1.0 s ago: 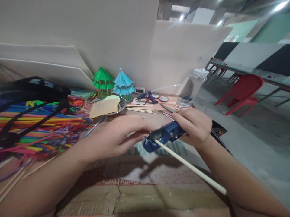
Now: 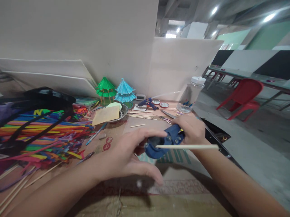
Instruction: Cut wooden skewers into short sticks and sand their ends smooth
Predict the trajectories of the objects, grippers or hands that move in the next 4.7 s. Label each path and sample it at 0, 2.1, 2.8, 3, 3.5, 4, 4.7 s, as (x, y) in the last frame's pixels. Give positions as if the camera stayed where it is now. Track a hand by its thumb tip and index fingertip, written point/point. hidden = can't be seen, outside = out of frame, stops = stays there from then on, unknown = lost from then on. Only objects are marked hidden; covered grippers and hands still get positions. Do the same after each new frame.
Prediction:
blue cutting pliers: (169, 139) (230, 85) (228, 86) (225, 88) (186, 108) (173, 117) (172, 125)
wooden skewer: hidden hidden hidden hidden (141, 110) (148, 105) (170, 123)
left hand: (164, 185)/(167, 137) (142, 121)/(146, 122) (147, 119)/(146, 115) (149, 116)/(147, 112) (143, 115)/(145, 114) (142, 116)/(146, 116) (144, 124)/(147, 127)
right hand: (171, 130)/(170, 127) (209, 99)/(196, 107) (207, 100)/(194, 107) (202, 101)/(193, 109) (176, 114)/(176, 110) (170, 121)/(170, 112) (173, 123)/(171, 109)

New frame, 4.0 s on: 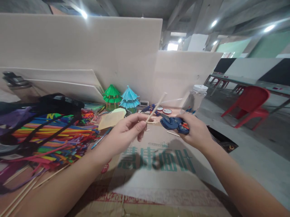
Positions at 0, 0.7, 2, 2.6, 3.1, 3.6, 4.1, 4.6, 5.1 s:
blue cutting pliers: (176, 124) (175, 131) (178, 142) (178, 144) (170, 137) (171, 141) (173, 144) (174, 144) (177, 150)
wooden skewer: (153, 112) (173, 130) (186, 171) (185, 178) (166, 153) (171, 162) (173, 173) (179, 173) (180, 187)
left hand: (148, 122)/(151, 122) (149, 129)/(151, 133) (156, 147)/(159, 155) (150, 148)/(158, 157) (153, 140)/(153, 145) (153, 143)/(153, 149) (154, 146)/(155, 154) (155, 148)/(155, 154) (157, 154)/(159, 164)
right hand: (173, 127)/(173, 118) (177, 130)/(174, 116) (178, 128)/(181, 126) (179, 127)/(183, 126) (176, 127)/(173, 126) (171, 129)/(173, 127) (171, 130)/(176, 129) (170, 132)/(176, 131) (171, 136)/(178, 134)

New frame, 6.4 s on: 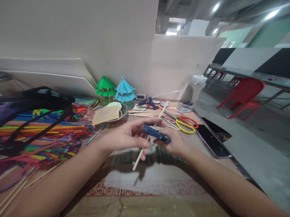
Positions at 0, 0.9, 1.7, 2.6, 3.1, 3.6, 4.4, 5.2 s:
blue cutting pliers: (157, 134) (227, 93) (218, 100) (203, 105) (181, 116) (173, 119) (168, 127) (173, 138)
wooden skewer: hidden hidden hidden (150, 105) (144, 116) (144, 117) (164, 126) (180, 172)
right hand: (151, 141)/(158, 143) (202, 102)/(198, 112) (195, 106)/(195, 111) (187, 111)/(186, 110) (173, 119)/(172, 111) (172, 122)/(169, 113) (173, 125)/(170, 120) (177, 123)/(176, 119)

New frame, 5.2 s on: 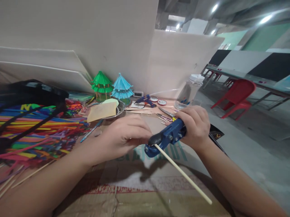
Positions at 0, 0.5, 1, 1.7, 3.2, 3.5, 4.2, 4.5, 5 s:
blue cutting pliers: (170, 135) (172, 138) (175, 140) (173, 141) (220, 90) (217, 93) (202, 98) (199, 100) (179, 110)
wooden skewer: (178, 168) (185, 180) (185, 183) (195, 174) hidden hidden hidden hidden hidden
left hand: (150, 140)/(152, 146) (154, 147)/(152, 152) (155, 149)/(154, 153) (153, 148)/(161, 139) (157, 134)/(161, 135) unknown
right hand: (175, 121)/(174, 116) (171, 122)/(177, 119) (170, 125)/(178, 120) (169, 126)/(175, 124) (201, 99)/(200, 110) (200, 102)/(200, 108) (192, 105)/(193, 107) (190, 106)/(190, 107) (176, 114)/(176, 106)

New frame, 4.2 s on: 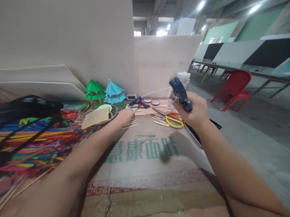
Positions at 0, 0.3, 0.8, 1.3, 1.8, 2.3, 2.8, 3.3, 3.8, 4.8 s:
blue cutting pliers: (181, 95) (179, 96) (165, 108) (160, 112) (159, 115) (159, 115) (153, 125) (155, 126) (158, 132) (161, 136)
wooden skewer: hidden hidden (135, 107) (125, 110) (125, 114) (135, 110) (152, 130) (158, 143) (163, 156) (163, 173)
left hand: (135, 117)/(135, 113) (137, 115)/(136, 112) (131, 114)/(135, 108) (125, 114)/(129, 108) (127, 115)/(125, 102) (125, 114)/(128, 111) (133, 124)/(133, 124) (132, 132)/(132, 140) (134, 140)/(140, 144) (136, 144)/(144, 149)
right hand: (172, 102)/(175, 104) (171, 103)/(173, 104) (162, 112)/(161, 104) (160, 116)/(158, 108) (162, 116)/(157, 108) (163, 117)/(157, 108) (158, 121)/(155, 113) (159, 117)/(158, 108) (157, 117)/(159, 111) (159, 118)/(164, 118)

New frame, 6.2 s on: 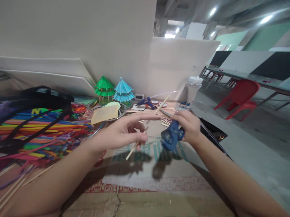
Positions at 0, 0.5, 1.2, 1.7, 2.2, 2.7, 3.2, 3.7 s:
blue cutting pliers: (173, 135) (215, 106) (200, 109) (195, 111) (191, 113) (188, 115) (175, 115) (171, 118)
wooden skewer: hidden hidden hidden hidden hidden (143, 112) (156, 106) (148, 114)
left hand: (148, 137)/(162, 119) (159, 127)/(163, 129) (139, 116)/(139, 112) (139, 116)/(139, 112) (141, 114)/(139, 111) (138, 106)/(139, 104) (144, 118)/(148, 126) (152, 122)/(156, 118)
right hand: (171, 127)/(169, 120) (199, 106)/(201, 102) (197, 111)/(197, 102) (193, 114)/(192, 104) (191, 115)/(190, 105) (187, 116)/(186, 106) (179, 118)/(176, 106) (178, 121)/(173, 107)

